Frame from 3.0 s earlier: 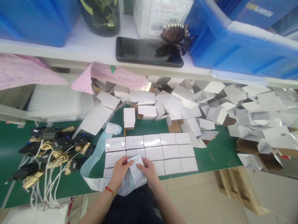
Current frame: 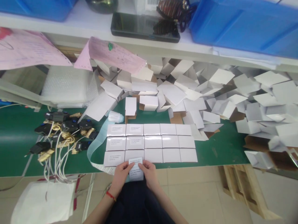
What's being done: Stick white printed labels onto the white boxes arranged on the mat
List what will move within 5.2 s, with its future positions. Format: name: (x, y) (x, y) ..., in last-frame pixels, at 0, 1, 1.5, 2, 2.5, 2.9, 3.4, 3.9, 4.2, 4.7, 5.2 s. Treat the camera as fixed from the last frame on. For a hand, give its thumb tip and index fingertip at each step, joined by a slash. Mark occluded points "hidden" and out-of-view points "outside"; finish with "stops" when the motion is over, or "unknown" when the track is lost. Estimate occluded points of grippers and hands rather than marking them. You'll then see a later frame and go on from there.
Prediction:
light blue backing strip of white printed labels: (136, 172) (138, 170) (139, 170) (138, 170) (133, 179) (152, 164) (163, 153) (158, 148) (155, 147) (157, 150) (157, 151)
left hand: (135, 163)/(133, 169) (135, 169)/(140, 159) (135, 168)/(141, 158) (132, 167)/(141, 157) (125, 166)/(130, 157) (153, 174)/(154, 172) (158, 137)/(154, 140) (155, 129)/(151, 135) (152, 127)/(149, 133) (154, 133)/(158, 127) (155, 135)/(160, 127)
right hand: (138, 164)/(138, 166) (140, 158)/(140, 166) (140, 159)/(141, 167) (140, 159)/(142, 167) (134, 178)/(138, 182) (155, 161)/(154, 160) (162, 137)/(160, 136) (157, 130)/(157, 132) stops

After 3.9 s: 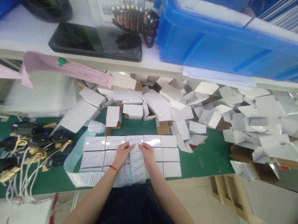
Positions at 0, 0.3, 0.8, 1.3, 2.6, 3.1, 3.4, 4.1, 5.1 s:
light blue backing strip of white printed labels: (137, 167) (135, 164) (136, 169) (136, 170) (135, 171) (135, 173) (134, 172) (139, 177) (138, 180)
left hand: (136, 144)/(132, 150) (133, 141)/(130, 147) (135, 149)/(139, 142) (137, 150)/(142, 142) (134, 158)/(131, 157) (134, 160)/(130, 167) (130, 159)/(128, 163) (138, 166)/(142, 157) (132, 167)/(130, 161)
right hand: (138, 145)/(139, 146) (138, 142)/(139, 144) (139, 141)/(139, 147) (140, 142)/(139, 147) (136, 168)/(135, 163) (139, 159)/(138, 158) (140, 155)/(139, 159) (141, 155)/(139, 159) (139, 182)/(137, 177)

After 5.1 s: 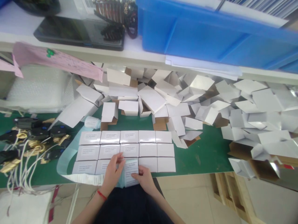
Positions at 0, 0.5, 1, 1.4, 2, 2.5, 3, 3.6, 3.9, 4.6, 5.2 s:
light blue backing strip of white printed labels: (130, 173) (130, 182) (127, 176) (130, 180) (132, 181) (130, 179) (134, 186) (151, 163) (151, 157) (150, 160) (150, 162)
left hand: (124, 160)/(124, 155) (130, 176)/(128, 178) (123, 169)/(119, 177) (127, 180)/(131, 171) (130, 179)/(135, 168) (126, 177)/(130, 166) (130, 180)/(129, 175) (150, 146)/(144, 151) (150, 138)/(143, 145) (150, 143)/(152, 136) (150, 143)/(154, 136)
right hand: (131, 175)/(130, 171) (132, 175)/(132, 174) (131, 168)/(131, 171) (132, 167)/(132, 173) (133, 168)/(132, 174) (132, 168)/(133, 175) (135, 189)/(135, 183) (153, 147)/(153, 148) (154, 139)/(153, 142) (152, 135)/(151, 140) (153, 136)/(151, 141)

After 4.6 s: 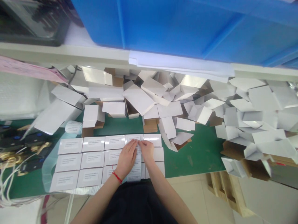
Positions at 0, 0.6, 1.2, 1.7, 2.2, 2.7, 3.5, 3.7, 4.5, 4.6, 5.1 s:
light blue backing strip of white printed labels: (136, 169) (136, 171) (134, 165) (135, 172) (136, 173) (137, 174) (140, 178) (141, 178) (136, 183) (136, 185) (138, 189)
left hand: (136, 150)/(138, 142) (136, 149)/(141, 141) (127, 148)/(131, 141) (133, 160)/(130, 156) (136, 163)/(136, 167) (133, 165)/(134, 162) (141, 165)/(144, 156) (141, 165)/(144, 156) (131, 168)/(131, 159) (132, 173)/(130, 165) (137, 185)/(134, 189)
right hand: (139, 141)/(138, 146) (140, 141)/(139, 146) (137, 144)/(138, 148) (136, 168)/(136, 163) (140, 161)/(139, 162) (141, 156)/(141, 161) (143, 157)/(140, 161) (143, 157)/(141, 162) (136, 177)/(137, 175) (137, 184)/(137, 180) (140, 180)/(140, 181)

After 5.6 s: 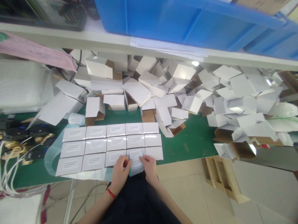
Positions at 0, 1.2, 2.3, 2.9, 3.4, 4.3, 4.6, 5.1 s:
light blue backing strip of white printed labels: (136, 165) (141, 169) (154, 161) (153, 147) (153, 149) (153, 151) (153, 151) (152, 148)
left hand: (131, 160)/(128, 165) (140, 164)/(144, 157) (152, 149)/(146, 155) (149, 130)/(148, 135) (154, 134)/(156, 127) (156, 135)/(157, 127) (156, 134)/(158, 126) (150, 133)/(148, 126)
right hand: (140, 157)/(140, 160) (142, 158)/(142, 164) (156, 148)/(155, 148) (155, 131)/(155, 133) (155, 126)/(155, 131) (156, 128)/(154, 132) (156, 128)/(154, 132) (153, 134)/(152, 137)

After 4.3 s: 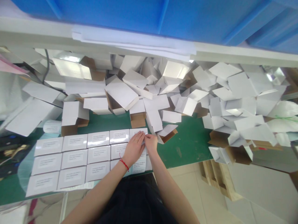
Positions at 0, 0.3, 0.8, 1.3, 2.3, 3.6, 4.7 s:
light blue backing strip of white printed labels: (140, 163) (140, 163) (139, 159) (142, 168) (144, 168) (142, 165) (142, 178)
left hand: (143, 144)/(145, 134) (144, 143)/(146, 133) (136, 143)/(135, 134) (142, 159)/(140, 161) (144, 161)/(145, 153) (141, 158)/(140, 148) (142, 174)/(138, 181)
right hand: (144, 135)/(143, 140) (144, 135)/(143, 140) (140, 144)/(140, 145) (143, 160)/(142, 158) (147, 148)/(145, 151) (144, 150)/(144, 153) (146, 169)/(145, 169)

